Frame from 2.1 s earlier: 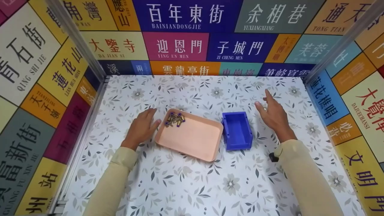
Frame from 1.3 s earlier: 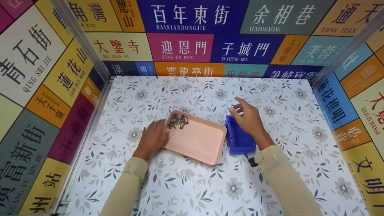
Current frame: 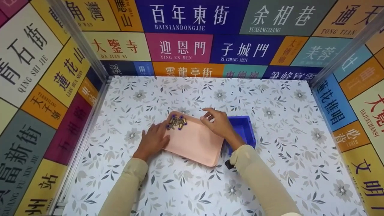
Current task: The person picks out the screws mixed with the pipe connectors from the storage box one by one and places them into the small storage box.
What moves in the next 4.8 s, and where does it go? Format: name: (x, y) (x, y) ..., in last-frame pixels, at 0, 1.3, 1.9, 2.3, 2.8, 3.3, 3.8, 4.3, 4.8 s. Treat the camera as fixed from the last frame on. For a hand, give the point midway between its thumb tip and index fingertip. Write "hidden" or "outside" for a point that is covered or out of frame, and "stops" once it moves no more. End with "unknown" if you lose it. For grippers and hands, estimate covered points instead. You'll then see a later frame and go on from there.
right hand: (205, 111) (188, 115) (182, 118) (178, 117) (177, 120) stops

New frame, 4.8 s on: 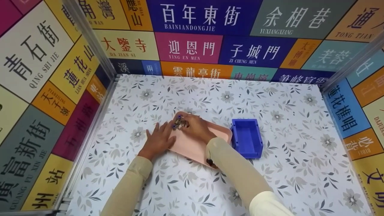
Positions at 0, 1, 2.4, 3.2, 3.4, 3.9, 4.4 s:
right hand: (184, 121) (186, 122) (186, 122) (186, 120) (187, 119) (189, 117) (193, 114)

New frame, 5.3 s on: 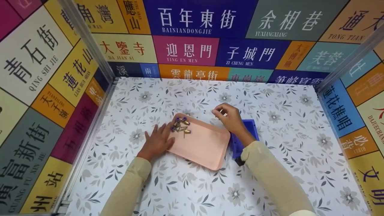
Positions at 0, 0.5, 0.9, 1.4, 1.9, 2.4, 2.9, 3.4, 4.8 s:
small metal screw: (212, 110) (234, 110) (242, 112) (245, 116) (245, 117) (239, 144) stops
right hand: (218, 109) (239, 110) (246, 112) (248, 115) (248, 116) (248, 116) (247, 115) (238, 113) (203, 112)

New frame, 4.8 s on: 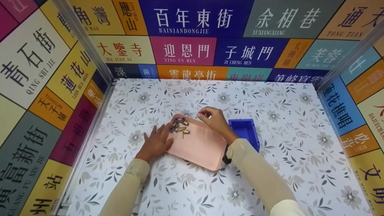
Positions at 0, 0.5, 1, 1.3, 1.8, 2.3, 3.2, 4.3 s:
right hand: (201, 112) (191, 116) (185, 119) (184, 122) (183, 126) stops

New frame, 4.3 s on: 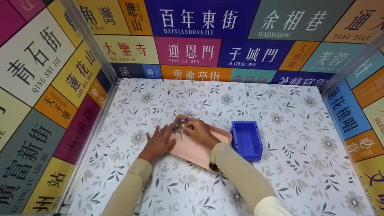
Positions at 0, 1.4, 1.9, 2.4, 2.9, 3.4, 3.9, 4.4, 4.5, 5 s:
small metal screw: hidden (189, 116) (199, 116) (216, 112) (230, 112) (243, 114) (247, 117) stops
right hand: (187, 127) (196, 117) (206, 114) (222, 110) (236, 111) (248, 113) (252, 116) stops

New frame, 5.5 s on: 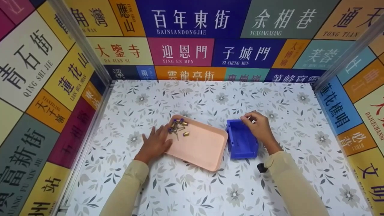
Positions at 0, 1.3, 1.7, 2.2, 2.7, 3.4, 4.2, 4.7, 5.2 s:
small metal screw: (241, 118) hidden hidden hidden (234, 129) stops
right hand: (245, 115) (230, 115) (218, 114) (204, 115) (191, 117) (184, 121) (181, 127) stops

